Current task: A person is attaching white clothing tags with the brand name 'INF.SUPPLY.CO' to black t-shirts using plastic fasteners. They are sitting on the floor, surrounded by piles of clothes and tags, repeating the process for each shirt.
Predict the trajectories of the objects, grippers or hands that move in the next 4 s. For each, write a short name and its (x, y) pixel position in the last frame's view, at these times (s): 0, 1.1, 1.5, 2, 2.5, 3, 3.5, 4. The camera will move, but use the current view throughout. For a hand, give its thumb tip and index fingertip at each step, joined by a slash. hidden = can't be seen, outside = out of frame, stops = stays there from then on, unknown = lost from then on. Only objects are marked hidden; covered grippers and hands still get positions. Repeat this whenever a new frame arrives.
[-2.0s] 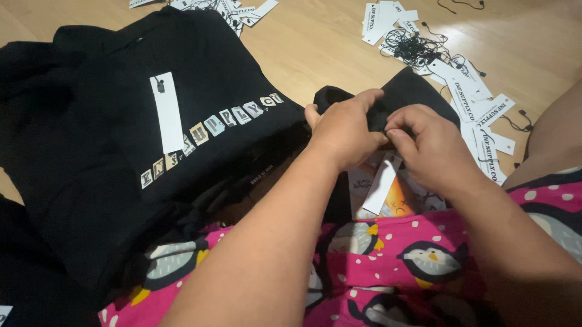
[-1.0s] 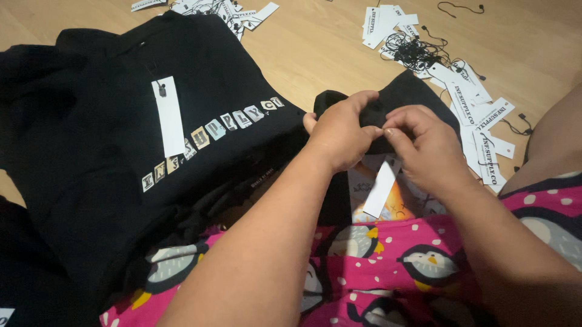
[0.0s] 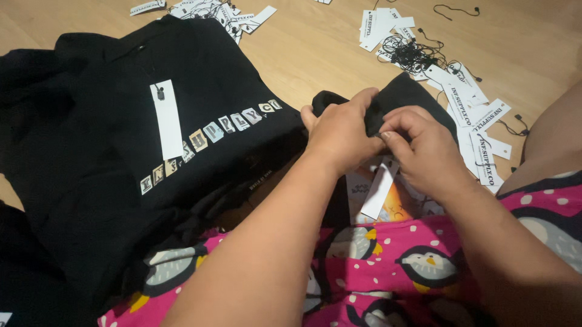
left hand: (381, 138)/(373, 94) (375, 127)/(370, 84) (371, 127)/(363, 83) (370, 128)/(360, 79) (371, 125)/(361, 82) (376, 124)/(365, 81) (370, 116)/(353, 85) (370, 118)/(350, 85)
right hand: (387, 132)/(385, 132) (392, 122)/(391, 120) (389, 126)/(387, 126) (393, 122)/(391, 123) (394, 121)/(390, 123) (386, 122)/(384, 120) (380, 127)/(379, 119) (384, 133)/(384, 125)

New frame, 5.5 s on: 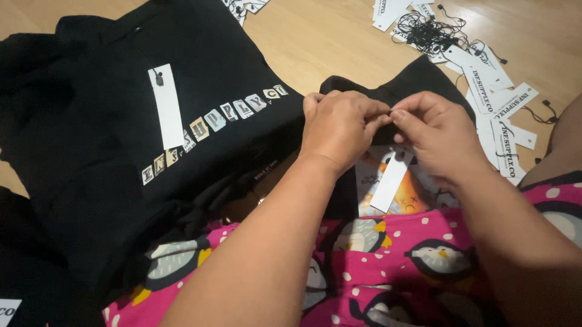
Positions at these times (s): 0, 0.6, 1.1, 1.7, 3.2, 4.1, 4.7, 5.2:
white hang tag with black string fastener: (390, 181) (390, 181) (389, 183) (388, 183) (386, 189) (387, 189) (387, 190) (386, 196)
left hand: (387, 118)/(388, 118) (385, 120)/(379, 125) (378, 116)/(382, 119) (370, 114)/(372, 119) (368, 121)/(366, 124) (366, 111)/(365, 122) (372, 116)/(370, 119) (369, 114)/(362, 121)
right hand: (395, 113)/(395, 114) (392, 115)/(386, 115) (390, 123)/(385, 117) (389, 124)/(388, 116) (383, 118)/(377, 120) (384, 119)/(378, 117) (381, 123)/(374, 121) (380, 121)/(375, 120)

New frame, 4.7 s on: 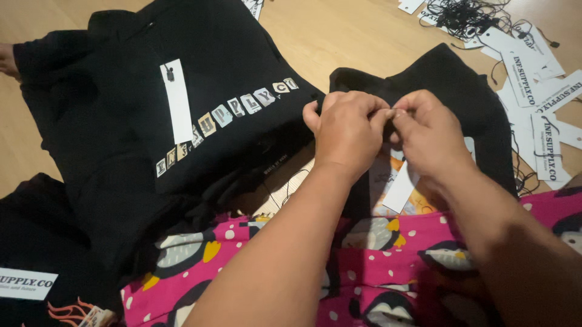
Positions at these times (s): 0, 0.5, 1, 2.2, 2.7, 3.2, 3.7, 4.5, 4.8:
left hand: (385, 109)/(384, 113) (383, 107)/(376, 115) (376, 111)/(376, 115) (373, 109)/(375, 115) (387, 114)/(377, 110) (381, 105)/(377, 111) (357, 68)/(370, 77) (379, 128)/(388, 118) (385, 133)/(395, 135)
right hand: (398, 116)/(391, 114) (396, 114)/(391, 113) (395, 116)/(391, 111) (387, 118)/(382, 113) (393, 115)/(391, 110) (393, 117)/(390, 111) (401, 113)/(400, 104) (395, 141)/(399, 114) (394, 134)/(399, 121)

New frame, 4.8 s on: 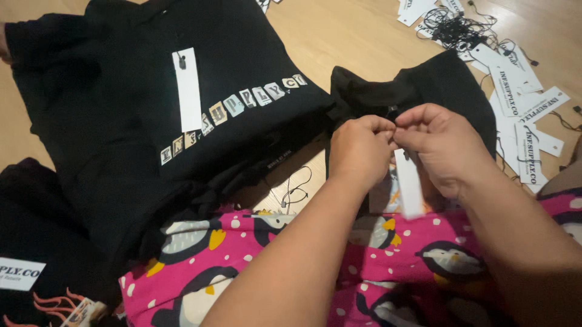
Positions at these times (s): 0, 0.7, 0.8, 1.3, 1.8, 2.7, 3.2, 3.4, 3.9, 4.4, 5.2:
white hang tag with black string fastener: (409, 183) (415, 158) (411, 157) (409, 157) (406, 122) (397, 119) (401, 113) (403, 114) (416, 100) (418, 88) (414, 90)
left hand: (388, 133)/(397, 136) (393, 129)/(405, 126) (392, 126)/(402, 124) (387, 135)/(397, 131) (390, 116)/(397, 105) (393, 119)/(394, 99) (401, 116)/(398, 103) (395, 118)/(399, 106) (409, 95)/(409, 87) (422, 94)/(428, 83) (415, 95)/(420, 89)
right hand: (395, 136)/(399, 124) (400, 123)/(394, 123) (405, 134)/(395, 122) (424, 119)/(416, 114) (432, 122)/(415, 116) (408, 124)/(402, 125) (410, 115)/(414, 110) (414, 113)/(416, 108) (431, 103)/(437, 92) (432, 100)/(437, 89) (428, 103)/(433, 93)

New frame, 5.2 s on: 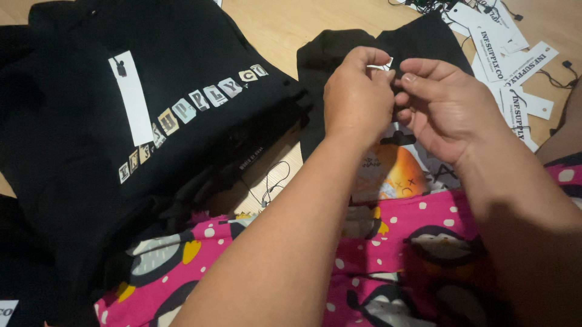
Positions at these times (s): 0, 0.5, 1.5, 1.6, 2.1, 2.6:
left hand: (384, 73)/(389, 64) (385, 84)/(390, 75) (378, 80)/(387, 69) (385, 87)/(396, 69) (373, 80)/(377, 65) (374, 82)/(381, 59)
right hand: (401, 79)/(405, 67) (392, 85)/(397, 76) (391, 86)/(408, 76) (389, 87)/(408, 80) (382, 88)/(396, 81) (383, 87)/(399, 78)

